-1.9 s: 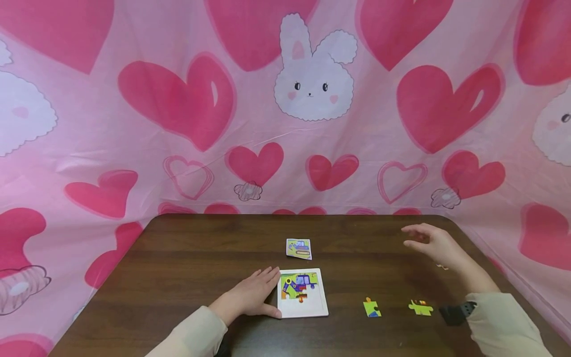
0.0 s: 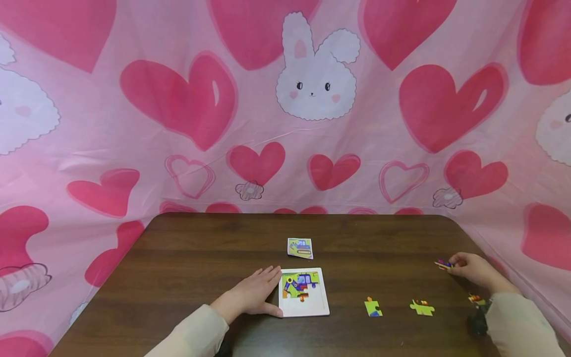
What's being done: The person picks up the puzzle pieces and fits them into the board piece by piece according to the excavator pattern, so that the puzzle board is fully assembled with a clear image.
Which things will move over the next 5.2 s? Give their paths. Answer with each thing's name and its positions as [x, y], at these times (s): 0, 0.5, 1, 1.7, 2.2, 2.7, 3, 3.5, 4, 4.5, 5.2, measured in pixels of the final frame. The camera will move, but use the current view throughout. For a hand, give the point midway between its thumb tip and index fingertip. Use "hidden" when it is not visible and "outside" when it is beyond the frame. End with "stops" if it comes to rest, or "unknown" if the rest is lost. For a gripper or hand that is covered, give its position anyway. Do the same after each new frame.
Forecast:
purple excavator body puzzle piece: [443, 265] [432, 255] [391, 238] [331, 264] [315, 286] [310, 291] stops
right hand: [454, 269] [441, 259] [400, 244] [339, 270] [322, 292] [315, 298] [313, 299] [314, 300] [320, 296] [350, 297] [378, 315]

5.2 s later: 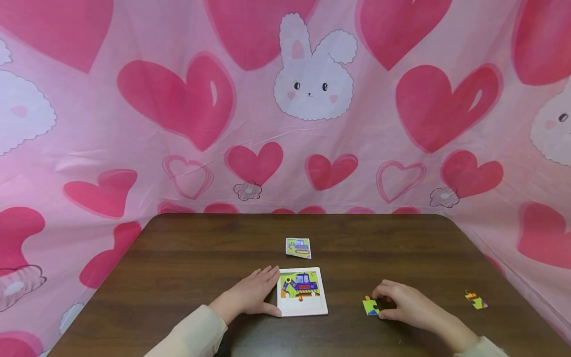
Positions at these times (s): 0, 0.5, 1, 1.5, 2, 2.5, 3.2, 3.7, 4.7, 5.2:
green puzzle piece with blue patch: [371, 306] [371, 306] [358, 298] [322, 296] [295, 304] [288, 305] stops
right hand: [376, 314] [378, 315] [367, 307] [331, 303] [302, 311] [297, 309] [293, 312] [293, 311] [360, 282] [402, 292]

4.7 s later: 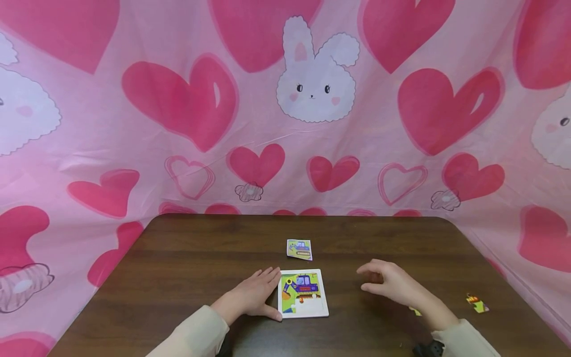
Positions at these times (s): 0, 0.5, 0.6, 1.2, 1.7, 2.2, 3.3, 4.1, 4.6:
wide lime green puzzle piece: [417, 311] [417, 311] [417, 311] [422, 310] [421, 309] [413, 301] [332, 290] [306, 305] [304, 305]
right hand: [361, 284] [403, 294] [411, 300] [430, 316] [429, 315] [421, 308] [338, 295] [312, 309] [309, 310]

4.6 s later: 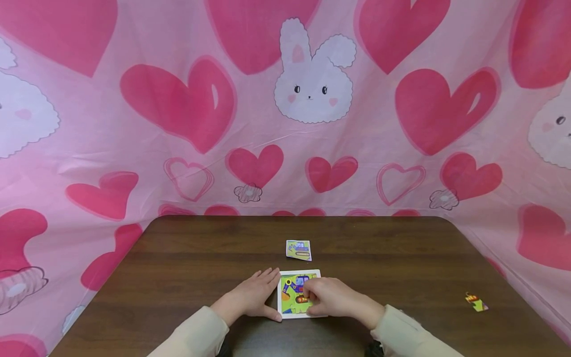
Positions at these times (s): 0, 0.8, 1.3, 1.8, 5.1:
right hand: [308, 310] [307, 314] [303, 317] [301, 314] [485, 303]

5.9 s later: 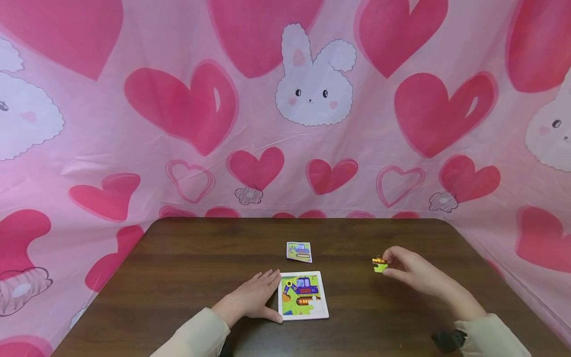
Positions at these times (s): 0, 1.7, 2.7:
green puzzle piece with orange track end: [380, 265] [317, 306] [316, 306]
right hand: [386, 272] [318, 312] [315, 313]

